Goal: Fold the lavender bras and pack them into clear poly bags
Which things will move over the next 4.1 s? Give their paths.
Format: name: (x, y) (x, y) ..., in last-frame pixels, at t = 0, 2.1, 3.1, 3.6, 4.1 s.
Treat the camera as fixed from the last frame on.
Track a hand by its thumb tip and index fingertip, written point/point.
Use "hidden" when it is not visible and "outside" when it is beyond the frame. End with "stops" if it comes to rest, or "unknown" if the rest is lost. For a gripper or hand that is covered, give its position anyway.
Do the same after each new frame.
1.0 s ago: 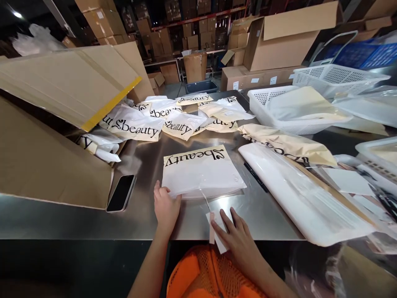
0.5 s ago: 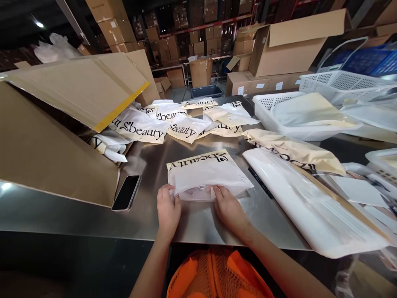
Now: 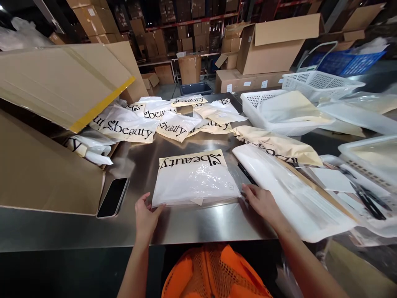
cream and clear beauty poly bag with bra inside: (195, 177) (209, 158) (203, 179) (262, 152) (349, 113)
left hand: (160, 201)/(148, 194) (169, 153)/(155, 139) (169, 185)/(168, 181) unknown
right hand: (243, 186)/(243, 195) (225, 137)/(226, 134) (228, 171)/(229, 175) unknown

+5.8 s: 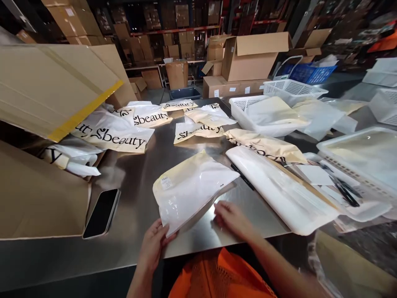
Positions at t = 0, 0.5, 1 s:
cream and clear beauty poly bag with label: (192, 190) (186, 184) (187, 183)
left hand: (171, 220)/(169, 216) (138, 227)/(142, 219) (229, 206)/(228, 220)
right hand: (215, 201)/(218, 213) (235, 188)/(237, 188) (222, 202)/(226, 215)

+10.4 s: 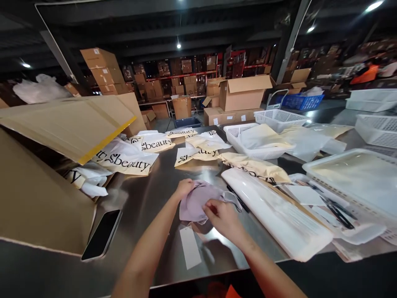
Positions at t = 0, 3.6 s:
lavender bra with tags: (200, 203) (185, 218)
left hand: (197, 177)/(196, 180) (112, 215)/(123, 203)
right hand: (205, 203)/(208, 213) (224, 196)/(226, 184)

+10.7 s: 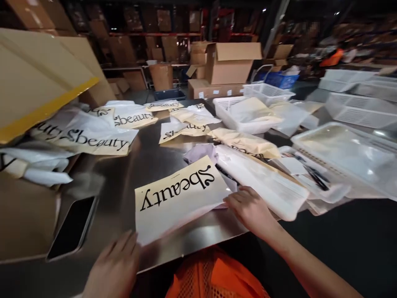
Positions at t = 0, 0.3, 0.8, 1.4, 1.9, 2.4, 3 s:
empty cream and clear beauty poly bag: (180, 199) (151, 199) (153, 212) (175, 187) (159, 200) (158, 213) (157, 223)
right hand: (230, 201)/(226, 202) (178, 206)/(180, 210) (179, 200)/(179, 202) (194, 177)/(193, 176) (171, 216)/(159, 216) (212, 212)/(208, 210) (221, 206)/(219, 206)

